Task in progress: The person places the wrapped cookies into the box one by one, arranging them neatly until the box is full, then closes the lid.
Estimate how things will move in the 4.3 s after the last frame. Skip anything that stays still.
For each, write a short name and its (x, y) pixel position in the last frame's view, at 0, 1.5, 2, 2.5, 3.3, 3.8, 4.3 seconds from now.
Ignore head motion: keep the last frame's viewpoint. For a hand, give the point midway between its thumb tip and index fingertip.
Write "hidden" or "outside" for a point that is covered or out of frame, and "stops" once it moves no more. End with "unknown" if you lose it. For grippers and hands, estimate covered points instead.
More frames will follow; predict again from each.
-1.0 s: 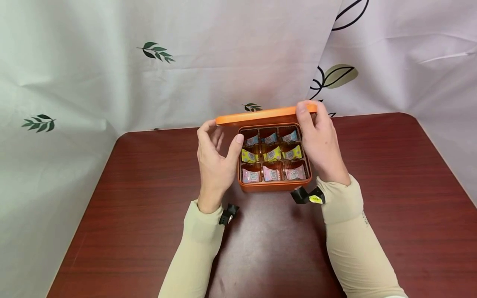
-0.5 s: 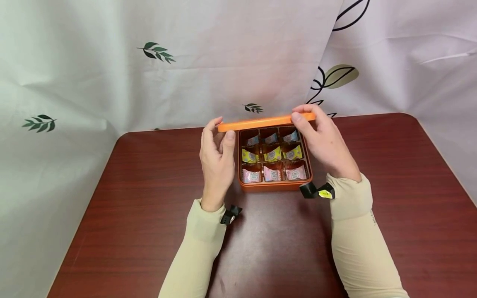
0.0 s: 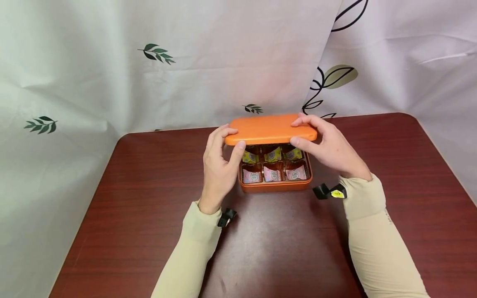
orange square box lid: (271, 129) (273, 146) (272, 151) stops
left hand: (238, 136) (255, 165) (253, 168) (253, 169) (251, 172) (250, 171) (244, 134)
right hand: (290, 132) (287, 159) (284, 167) (284, 169) (284, 170) (283, 169) (284, 137)

